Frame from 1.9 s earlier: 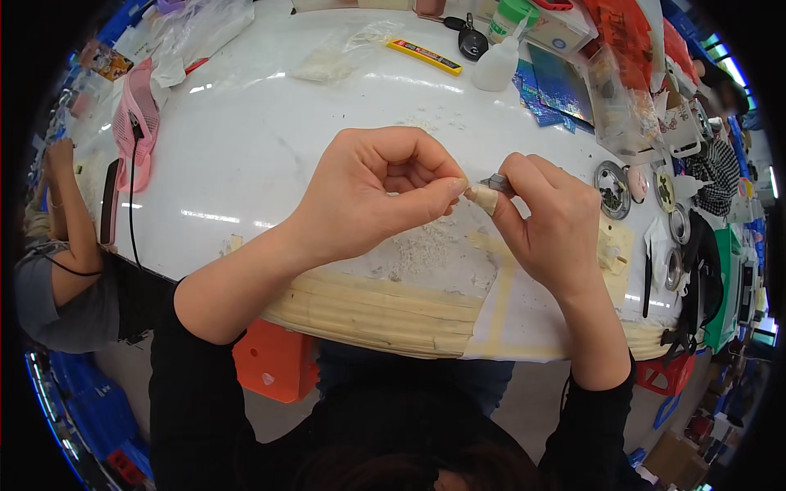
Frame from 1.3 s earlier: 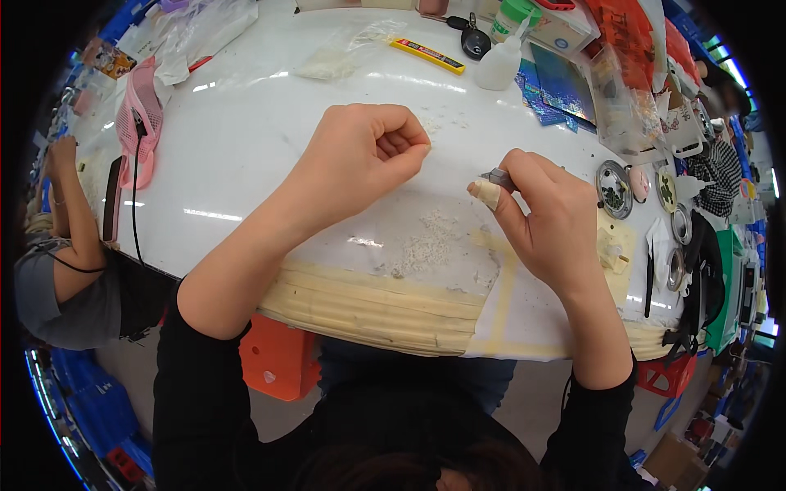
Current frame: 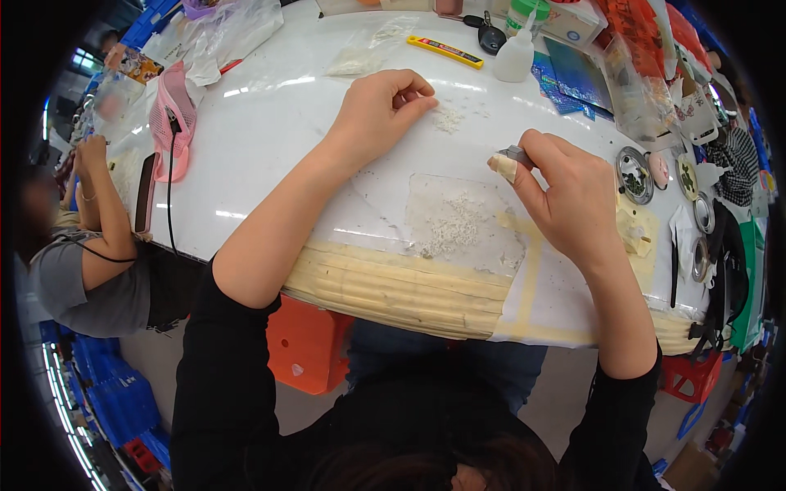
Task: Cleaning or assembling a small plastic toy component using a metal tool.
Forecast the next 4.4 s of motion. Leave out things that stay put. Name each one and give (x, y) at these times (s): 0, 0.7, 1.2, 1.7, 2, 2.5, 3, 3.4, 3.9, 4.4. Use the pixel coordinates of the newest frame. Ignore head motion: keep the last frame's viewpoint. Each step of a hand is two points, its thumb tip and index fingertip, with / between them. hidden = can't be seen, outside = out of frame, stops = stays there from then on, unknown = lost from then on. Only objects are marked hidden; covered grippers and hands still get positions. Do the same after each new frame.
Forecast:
left hand: (435, 105)/(426, 104) (452, 204)/(448, 193) (455, 206)/(448, 196) (450, 218)/(446, 205) (450, 210)/(444, 202) (464, 223)/(462, 214) (459, 218)/(469, 212) (458, 218)/(472, 216) (457, 210)/(483, 209) (470, 165)/(471, 149)

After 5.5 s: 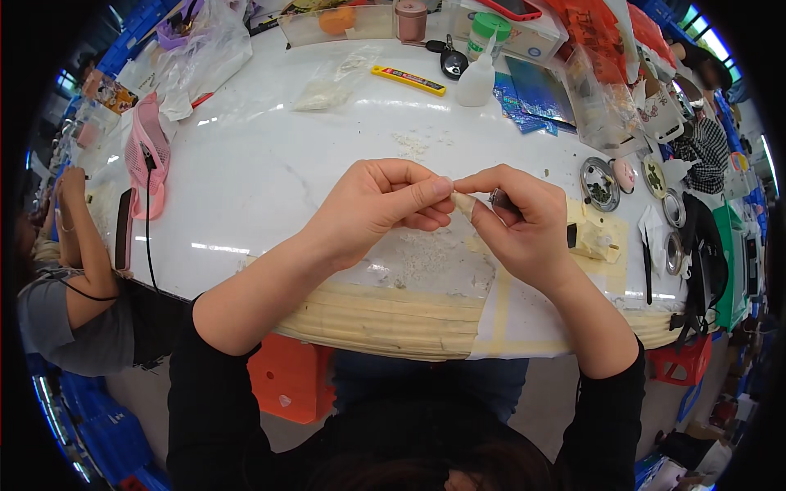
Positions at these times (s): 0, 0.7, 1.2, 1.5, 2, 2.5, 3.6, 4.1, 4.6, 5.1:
small metal blade tool: (502, 201) (512, 195) (501, 190) (481, 183) (477, 189) (476, 192) (475, 191) (474, 190) (479, 190) (482, 188)
left hand: (442, 182)/(447, 194) (443, 189)/(445, 187) (439, 196)/(441, 187) (436, 195)/(442, 188) (436, 199)/(442, 191) (438, 199)/(444, 192) (440, 199)/(442, 192) (436, 201)/(441, 194) (439, 193)/(440, 189) (435, 183)/(438, 191)
right hand: (478, 205)/(462, 188) (477, 200)/(464, 183) (462, 205)/(470, 183) (465, 199)/(491, 184) (473, 200)/(490, 192) (477, 201)/(491, 196) (470, 197)/(493, 196) (474, 200)/(491, 192) stops

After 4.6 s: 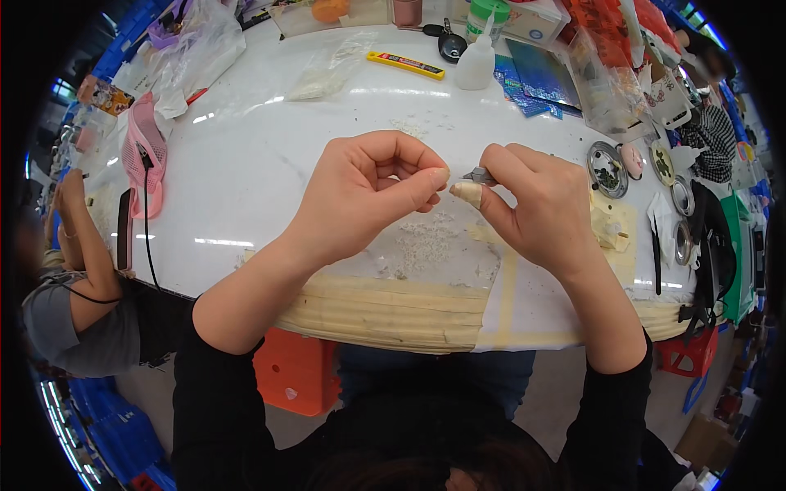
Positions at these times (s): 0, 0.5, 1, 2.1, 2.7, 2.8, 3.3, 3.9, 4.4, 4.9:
small metal blade tool: (481, 176) (484, 174) (506, 200) (510, 181) (516, 185) (514, 187) (481, 169) (481, 173) stops
left hand: (438, 179)/(439, 175) (434, 169)/(437, 177) (435, 161)/(446, 170) (440, 182)/(453, 184) (439, 172)/(445, 178) (438, 175)/(445, 178) (437, 182)/(447, 168) stops
right hand: (471, 189)/(494, 179) (468, 191)/(490, 177) (479, 193)/(456, 157) (478, 192)/(447, 171) (484, 188)/(467, 173) (484, 187)/(465, 174) (464, 192)/(485, 180) unknown

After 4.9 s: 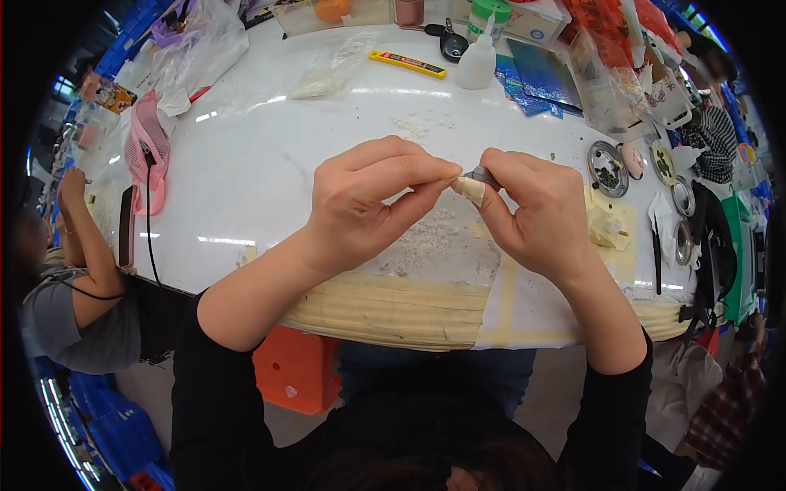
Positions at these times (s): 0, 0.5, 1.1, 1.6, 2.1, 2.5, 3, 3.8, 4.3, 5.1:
small metal blade tool: (481, 176) (478, 184) (481, 178) (481, 175) (479, 175) (480, 174) (482, 174) (499, 166) (495, 176) (484, 218)
tiny white plastic part: (461, 174) (459, 173) (416, 141) hidden hidden hidden hidden hidden hidden hidden
left hand: (434, 179)/(453, 166) (436, 181)/(449, 169) (408, 148)/(407, 145) (393, 210)/(389, 203) (414, 197)/(407, 191) (414, 138)/(413, 134) (313, 220)/(307, 209) (449, 206)/(454, 198) (424, 163)/(441, 154) (435, 193)/(438, 135)
right hand: (472, 184)/(491, 186) (465, 195)/(486, 189) (458, 191)/(492, 190) (458, 187)/(494, 187) (461, 187)/(491, 188) (463, 186)/(491, 185) (462, 187)/(493, 185) (480, 177)/(505, 180) (472, 188)/(500, 186) (476, 205)/(459, 184)

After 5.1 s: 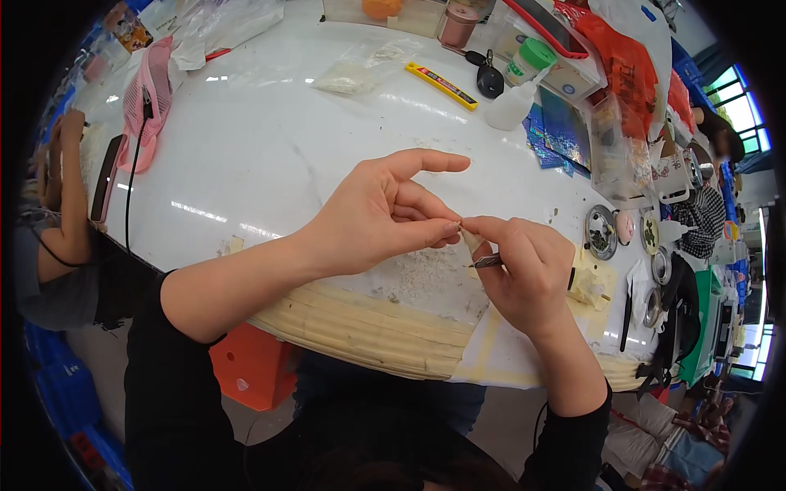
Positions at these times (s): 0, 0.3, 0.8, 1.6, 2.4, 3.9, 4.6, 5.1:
small metal blade tool: (488, 261) (485, 263) (497, 230) (486, 230) (484, 230) (485, 237) stops
tiny white plastic part: (461, 225) (460, 227) (464, 224) (467, 230) (467, 230) (466, 236) stops
left hand: (449, 229)/(462, 169) (450, 233)/(461, 198) (446, 232)/(455, 226) (441, 233)/(463, 224) (439, 231)/(462, 224) (437, 235)/(460, 234) stops
right hand: (481, 246)/(474, 225) (476, 252)/(473, 231) (466, 244)/(483, 230) (466, 238)/(491, 241) (468, 242)/(489, 241) (475, 248)/(489, 246) (470, 249)/(491, 244) (468, 249)/(495, 245)

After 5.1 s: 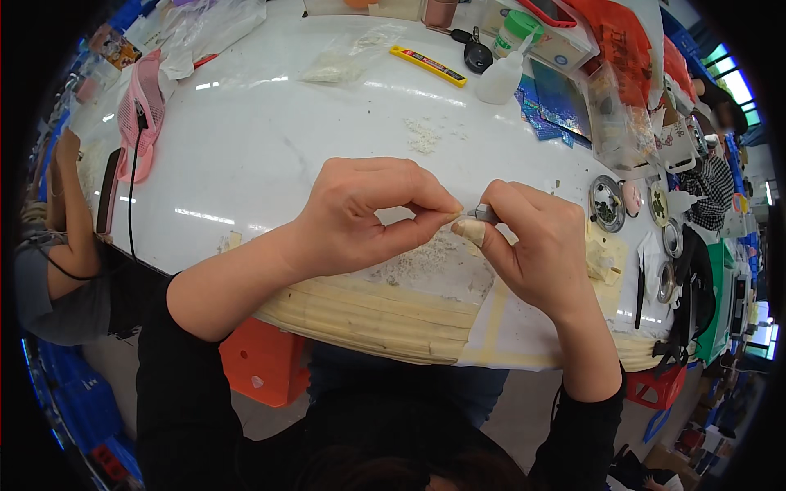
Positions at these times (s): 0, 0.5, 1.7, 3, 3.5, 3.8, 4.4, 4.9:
small metal blade tool: (485, 214) (482, 213) (478, 211) (479, 188) (476, 198) (478, 197) (470, 203) (451, 206)
tiny white plastic part: (462, 212) (461, 215) (437, 201) (445, 190) (451, 196) (449, 201) (437, 199) (421, 208)
left hand: (432, 216)/(448, 213) (434, 216)/(450, 213) (422, 193)/(430, 194) (433, 193)/(439, 190) (436, 202)/(442, 200) (438, 207)/(441, 204) (426, 206)/(433, 198) (414, 209)/(425, 198)
right hand: (465, 225)/(493, 219) (470, 222)/(494, 219) (468, 214)/(462, 198) (459, 219)/(478, 193) (458, 215)/(486, 209) (463, 211)/(488, 206) (463, 220)/(475, 206) (450, 223)/(468, 211)

